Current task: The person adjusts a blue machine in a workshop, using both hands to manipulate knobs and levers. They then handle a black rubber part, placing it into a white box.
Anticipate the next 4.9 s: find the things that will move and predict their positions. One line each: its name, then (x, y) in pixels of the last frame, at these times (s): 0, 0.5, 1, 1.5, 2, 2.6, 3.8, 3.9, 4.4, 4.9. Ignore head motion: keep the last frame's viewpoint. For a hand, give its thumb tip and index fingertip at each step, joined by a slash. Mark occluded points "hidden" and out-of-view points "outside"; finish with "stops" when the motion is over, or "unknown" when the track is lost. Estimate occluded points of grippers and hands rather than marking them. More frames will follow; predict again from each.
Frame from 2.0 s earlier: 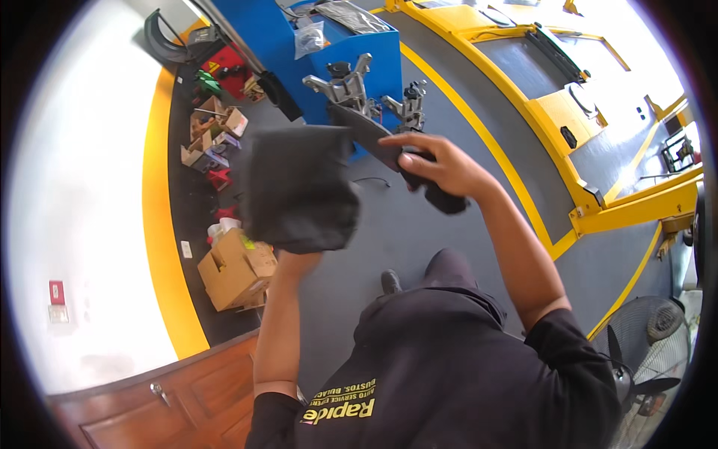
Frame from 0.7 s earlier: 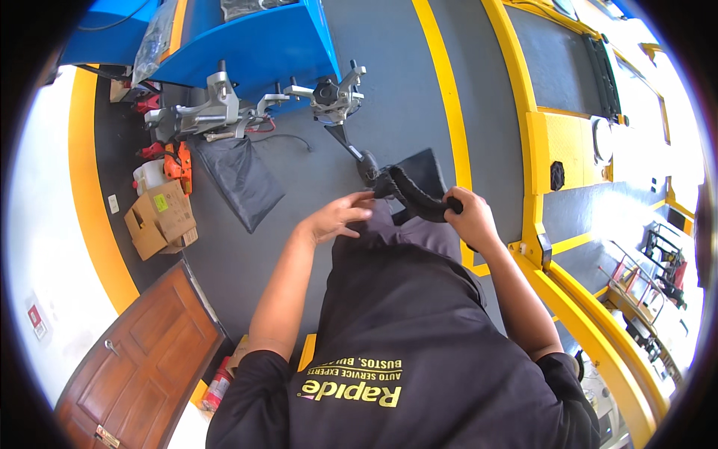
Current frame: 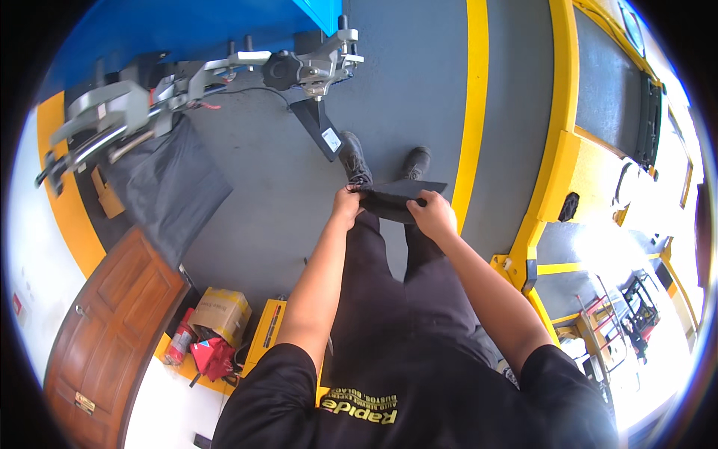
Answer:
black drawstring cover bag: (395, 199) (352, 157) (355, 173) (342, 153) (328, 132) (317, 124) (321, 125) (320, 124) (315, 123) (313, 123)
bundled black cloth: (387, 219) (375, 192) (355, 202) (327, 174) (297, 147) (281, 166) (300, 176) (299, 186) (275, 185) (268, 193)
left hand: (364, 191)/(363, 186) (327, 139)/(335, 138) (328, 141)/(330, 137) (301, 97)/(300, 91) (285, 91)/(287, 90) (262, 137)/(267, 132) (272, 160)/(279, 161) (269, 160)/(275, 164) (257, 162)/(265, 165) (254, 173)/(261, 178)
right hand: (411, 201)/(419, 202) (358, 152)/(364, 158) (331, 164)/(340, 173) (303, 117)/(311, 121) (293, 147)/(298, 128) (271, 127)/(269, 140) (288, 144)/(287, 155) (284, 152)/(285, 162) (268, 147)/(265, 157) (258, 159)/(256, 170)

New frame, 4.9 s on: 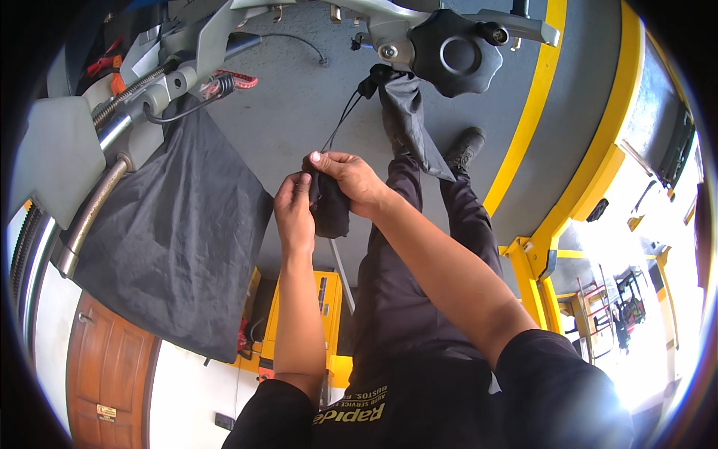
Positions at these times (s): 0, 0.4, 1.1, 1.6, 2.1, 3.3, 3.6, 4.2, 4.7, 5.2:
bundled black cloth: (329, 204) (341, 124) (406, 209) (550, 252) (592, 235) (216, 110) (247, 77) (235, 86) (235, 88) (213, 98)
left hand: (306, 173)/(315, 178) (304, 185)/(311, 188) (334, 255)/(336, 244) (82, 425)/(60, 359) unknown
right hand: (312, 153)/(306, 167) (367, 68)/(360, 81) (384, 174)/(385, 173) (551, 214)/(546, 207) (590, 207)/(585, 190) (85, 134)/(120, 52) (114, 104)/(162, 19) (110, 102)/(118, 64) (97, 117)/(150, 24) (81, 127)/(135, 24)

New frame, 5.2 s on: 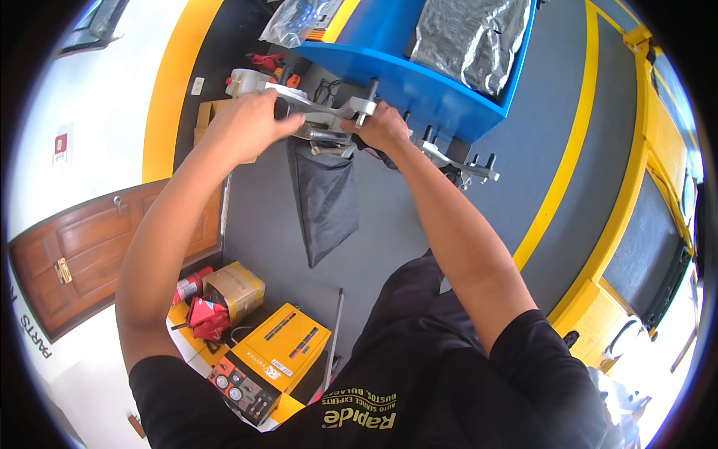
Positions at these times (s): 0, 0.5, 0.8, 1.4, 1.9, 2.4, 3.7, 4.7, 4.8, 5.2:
bundled black cloth: (381, 156) (381, 156) (381, 156) (380, 157) (374, 155) (375, 156) (377, 155) (485, 195) (482, 202) (481, 204)
black star knob with crank on large clamp: (280, 111) (283, 128) (275, 121) (279, 122) (275, 122) (276, 122) (278, 108) (267, 118) stops
left hand: (292, 124)/(282, 97) (292, 135)/(288, 103) (284, 123)/(266, 110) (269, 139)/(285, 101) (264, 139)/(290, 95) (258, 143)/(288, 109) (290, 96)/(274, 96) (452, 164)/(428, 177) (453, 165)/(427, 172) (443, 165)/(413, 156)
right hand: (342, 125)/(368, 108) (339, 127)/(364, 110) (338, 125)/(364, 107) (337, 127)/(364, 110) (337, 125)/(363, 112) (335, 126)/(359, 113) (334, 125)/(359, 109) (474, 166)/(494, 166) (465, 167)/(485, 169) (466, 167)/(477, 176)

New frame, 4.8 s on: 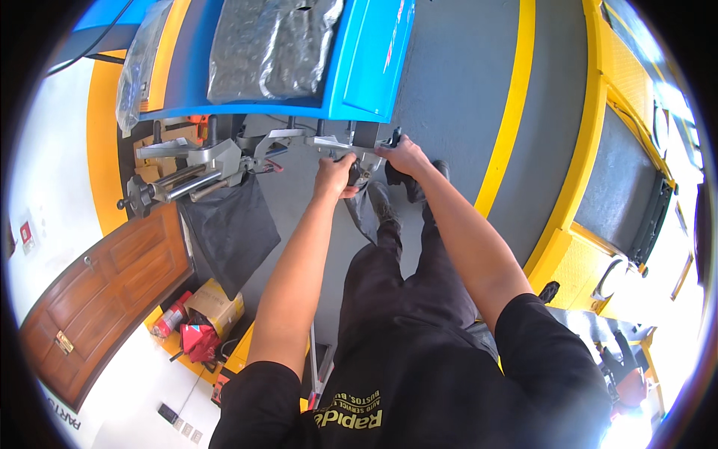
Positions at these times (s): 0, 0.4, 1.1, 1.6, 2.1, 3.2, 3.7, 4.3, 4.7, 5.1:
black star knob on small clamp: (352, 174) (342, 166) (347, 165) (351, 166) (340, 162) (341, 163) (342, 160) (343, 157) (340, 156) (342, 162)
left hand: (357, 152)/(337, 163) (342, 157)/(312, 154) (360, 167)/(331, 165) (356, 173)/(342, 164) (365, 181)/(358, 162) (370, 176)/(365, 161) (362, 156)/(355, 151) (353, 156)/(334, 145) (367, 173)/(356, 158) (367, 182)/(370, 170)
right hand: (374, 149)/(403, 143) (374, 149)/(393, 154) (374, 150)/(393, 155) (374, 150)/(394, 154) stops

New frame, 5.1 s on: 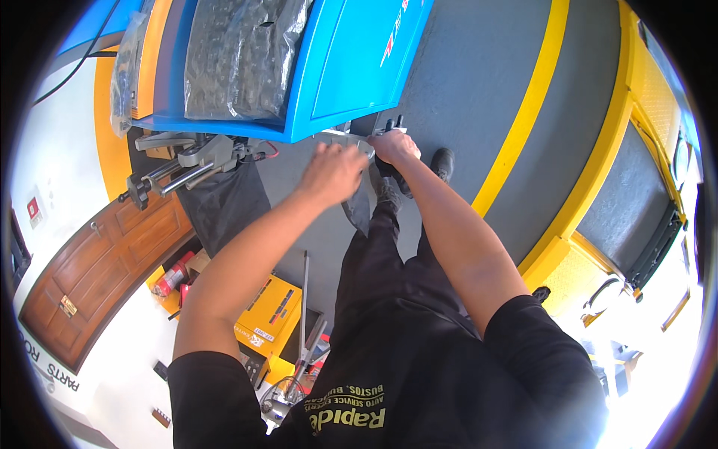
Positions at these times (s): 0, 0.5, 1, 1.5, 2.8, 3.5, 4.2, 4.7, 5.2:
bundled black cloth: (393, 173) (391, 175) (391, 175) (395, 167) (632, 237) hidden hidden hidden hidden
left hand: (356, 175)/(360, 163) (344, 172)/(327, 146) (344, 175)/(330, 148) (357, 165)/(334, 138) (401, 162)/(381, 164) outside outside outside outside

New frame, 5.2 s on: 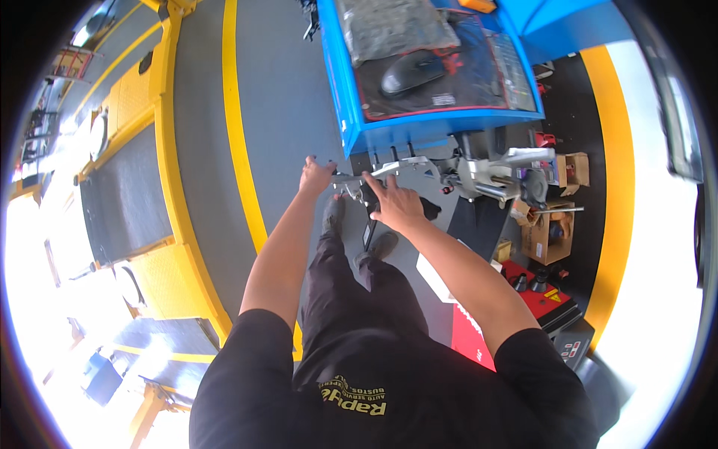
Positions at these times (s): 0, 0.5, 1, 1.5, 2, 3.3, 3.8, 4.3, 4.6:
bundled black cloth: (427, 209) (422, 208) (417, 207) (428, 201) hidden hidden (441, 207) (435, 197) (411, 218)
left hand: (333, 164)/(310, 154) (357, 179)/(342, 182) (354, 181)/(347, 183) (356, 175)/(354, 171) (355, 172)/(346, 173) stops
right hand: (372, 210)/(373, 182) (389, 185)/(399, 188) (366, 207)/(373, 180) (370, 206)/(386, 181) (370, 197)/(392, 172) (371, 196)/(394, 190) (366, 198)/(387, 183) (367, 206)/(390, 181) (380, 174)/(397, 189)

